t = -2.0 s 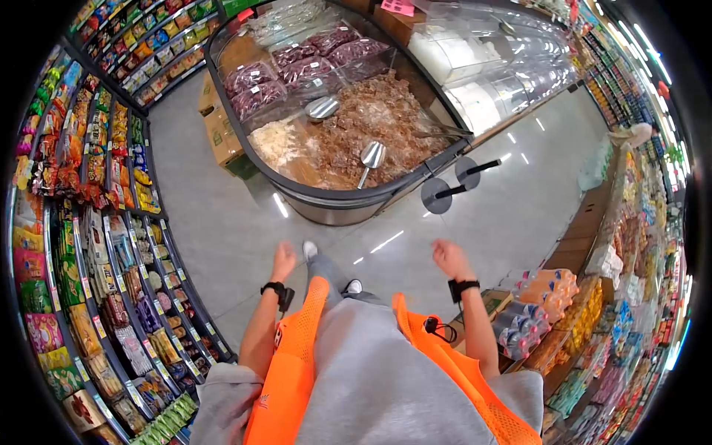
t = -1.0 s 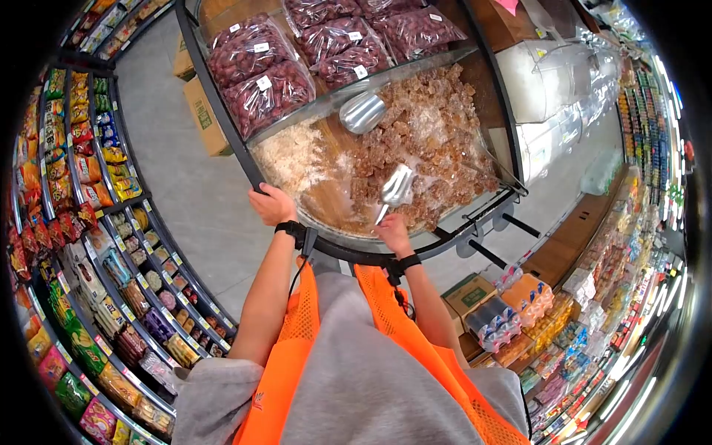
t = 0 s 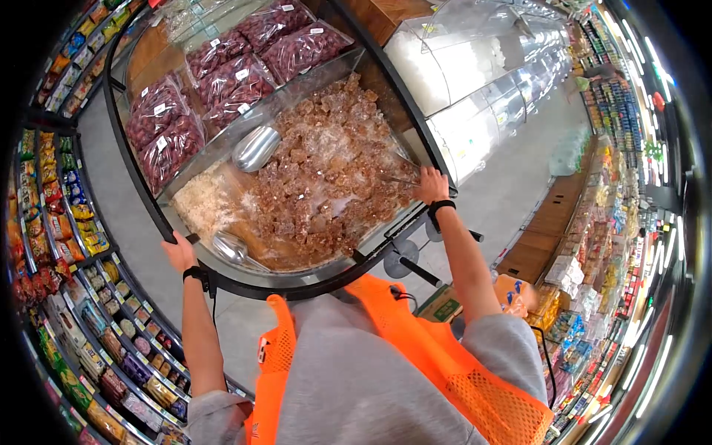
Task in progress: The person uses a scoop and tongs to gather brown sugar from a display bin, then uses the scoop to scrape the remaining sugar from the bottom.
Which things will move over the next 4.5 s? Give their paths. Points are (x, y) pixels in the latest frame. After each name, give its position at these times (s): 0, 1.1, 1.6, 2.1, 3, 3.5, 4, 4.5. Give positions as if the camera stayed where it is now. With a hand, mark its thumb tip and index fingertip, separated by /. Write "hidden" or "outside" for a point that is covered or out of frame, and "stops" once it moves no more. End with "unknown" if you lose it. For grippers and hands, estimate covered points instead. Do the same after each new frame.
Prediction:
metal tongs: (403, 178) (383, 147) (412, 150) (414, 151) (412, 152) (366, 174) (399, 137) (356, 161)
right hand: (420, 187)/(423, 167) (398, 150)/(399, 147) (420, 167)/(425, 158) (413, 171)/(418, 168) (423, 165)/(427, 159) (379, 188)/(384, 179) (393, 155)/(399, 136) (368, 173)/(375, 166)

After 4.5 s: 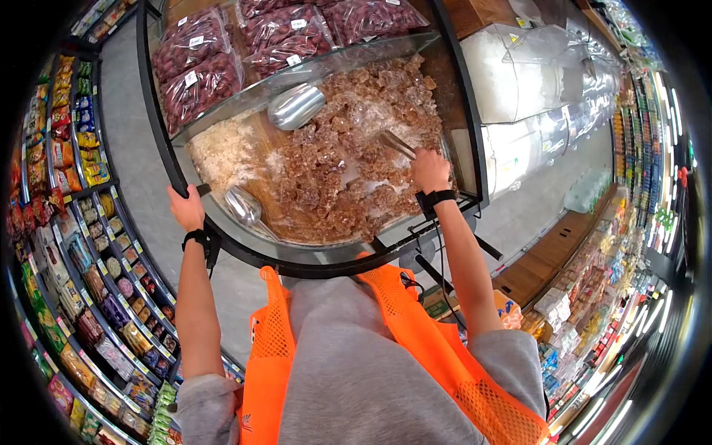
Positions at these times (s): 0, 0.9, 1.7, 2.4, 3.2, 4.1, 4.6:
small metal scoop: (245, 207) (245, 207) (245, 207) (245, 212) (270, 206) (259, 210) (265, 211)
metal tongs: (399, 146) (404, 153) (417, 185) (344, 208) (434, 151) (329, 209) (379, 175)
left hand: (189, 185)/(180, 187) (189, 185)/(166, 175) (289, 203)/(286, 194) (280, 211)/(281, 225) (260, 240)/(258, 234) (249, 221)/(237, 223) (258, 227)/(246, 229)
right hand: (413, 164)/(421, 158) (423, 171)/(425, 165) (420, 212)/(438, 199) (351, 223)/(362, 213) (437, 148)/(421, 161) (343, 226)/(348, 207) (377, 199)/(398, 192)

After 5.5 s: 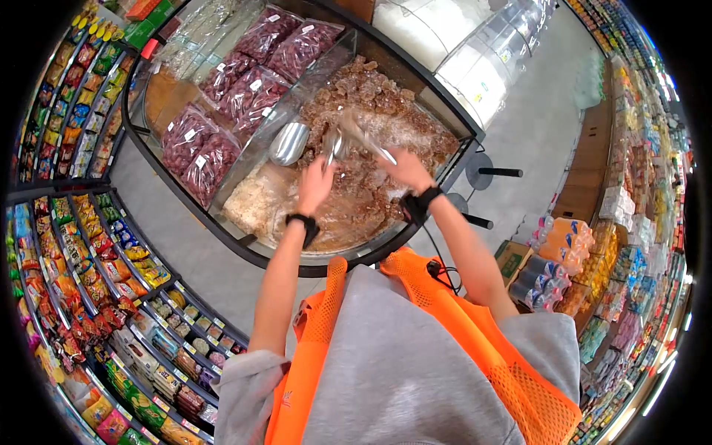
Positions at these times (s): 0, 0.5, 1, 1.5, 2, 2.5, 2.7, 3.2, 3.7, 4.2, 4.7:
small metal scoop: (333, 147) (332, 178) (349, 172) (399, 134) (374, 202) (392, 161) (401, 135) (349, 193) (345, 210) (335, 218) (342, 212)
metal tongs: (366, 138) (371, 148) (392, 165) (446, 128) (413, 184) (426, 154) (431, 144) (423, 204) (403, 191) (437, 123) (392, 158)
left hand: (333, 162)/(329, 165) (324, 194)/(318, 199) (344, 187)/(340, 193) (390, 149)/(386, 148) (358, 216)/(353, 215) (378, 176)/(377, 180) (389, 147)/(384, 153) (335, 212)/(335, 217) (339, 225)/(337, 228) (329, 234)/(329, 236) (338, 230)/(335, 234)
right hand: (379, 159)/(386, 153) (383, 162)/(388, 153) (409, 179)/(410, 168) (451, 148)/(464, 138) (432, 186)/(433, 181) (441, 180)/(448, 161) (440, 161)/(451, 152) (436, 213)/(438, 201) (418, 194)/(420, 192) (452, 136)/(458, 124) (415, 166)/(414, 156)

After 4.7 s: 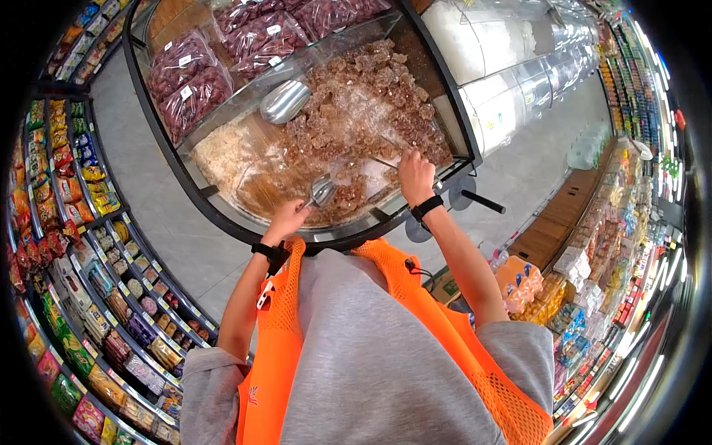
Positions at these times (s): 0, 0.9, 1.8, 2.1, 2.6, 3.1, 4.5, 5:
small metal scoop: (320, 192) (321, 196) (331, 201) (326, 202) (325, 198) (310, 196) (303, 185) (314, 188)
metal tongs: (388, 154) (449, 151) (442, 130) (378, 138) (382, 128) (386, 118) (327, 87) (385, 63)
left hand: (309, 209)/(305, 211) (310, 213)/(305, 214) (318, 216)/(314, 214) (314, 220)/(311, 216) (313, 217)/(310, 212) (298, 214)/(295, 209) (295, 206)/(292, 205) (302, 204)/(301, 200)
right hand: (409, 169)/(411, 159) (460, 171)/(463, 155) (452, 152)/(452, 139) (398, 149)/(400, 148) (417, 111)/(422, 96) (402, 132)/(403, 128) (347, 97)/(353, 91) (389, 91)/(411, 72)

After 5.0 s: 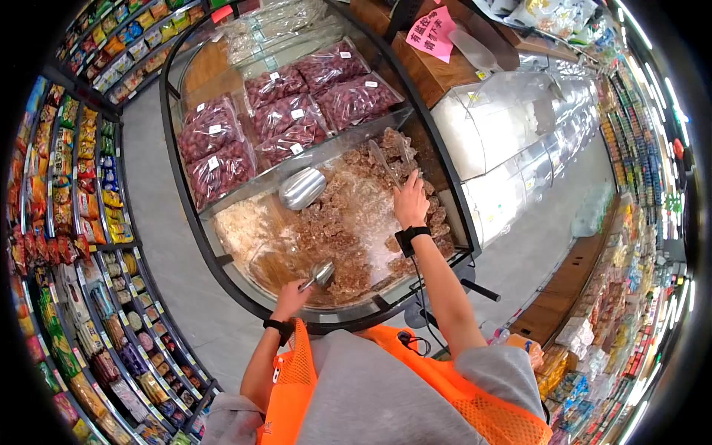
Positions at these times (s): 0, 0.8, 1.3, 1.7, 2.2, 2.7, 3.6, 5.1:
small metal scoop: (322, 275) (309, 276) (312, 276) (311, 274) (307, 271) (305, 272) (307, 271) (298, 281)
metal tongs: (395, 162) (401, 160) (384, 168) (439, 197) (359, 206) (391, 208) (411, 207) (371, 208)
left hand: (309, 288)/(309, 284) (300, 292)/(298, 288) (304, 294)/(302, 288) (301, 290)/(300, 288) (300, 288)/(298, 284) (295, 288)/(294, 288) (299, 287)/(298, 283) (291, 294)/(288, 294)
right hand: (396, 190)/(417, 172) (416, 183)/(422, 162) (392, 180)/(396, 182) (450, 213)/(455, 198) (370, 225)/(379, 208) (405, 229)/(413, 211) (416, 227)/(420, 213) (379, 227)/(389, 218)

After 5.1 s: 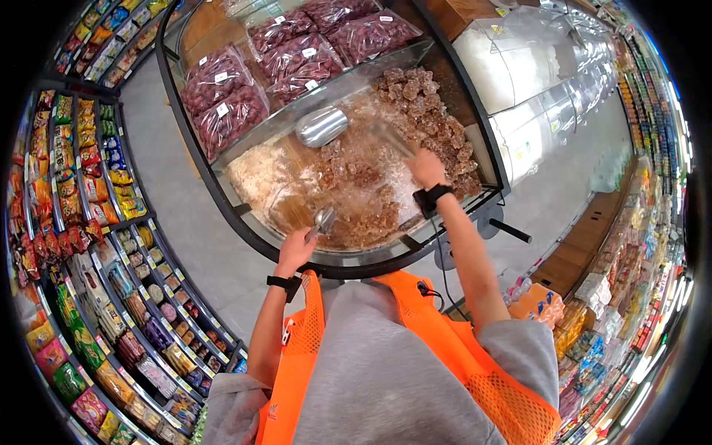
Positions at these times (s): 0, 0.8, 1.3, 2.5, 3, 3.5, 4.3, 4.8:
small metal scoop: (323, 222) (319, 223) (321, 222) (321, 223) (325, 229) (317, 213) (291, 195) (295, 196)
metal tongs: (397, 140) (343, 156) (417, 128) (388, 117) (392, 123) (379, 144) (434, 180) (431, 184)
left hand: (316, 237)/(313, 237) (312, 240)/(310, 237) (313, 243)/(310, 235) (315, 245)/(311, 237) (315, 247)/(312, 239) (307, 239)/(304, 230) (286, 226)/(282, 212) (288, 226)/(283, 215)
right hand: (407, 160)/(416, 151) (358, 175)/(369, 156) (427, 140)/(431, 127) (398, 131)/(398, 125) (408, 141)/(409, 138) (400, 161)/(401, 144) (442, 197)/(448, 182) (441, 203)/(443, 197)

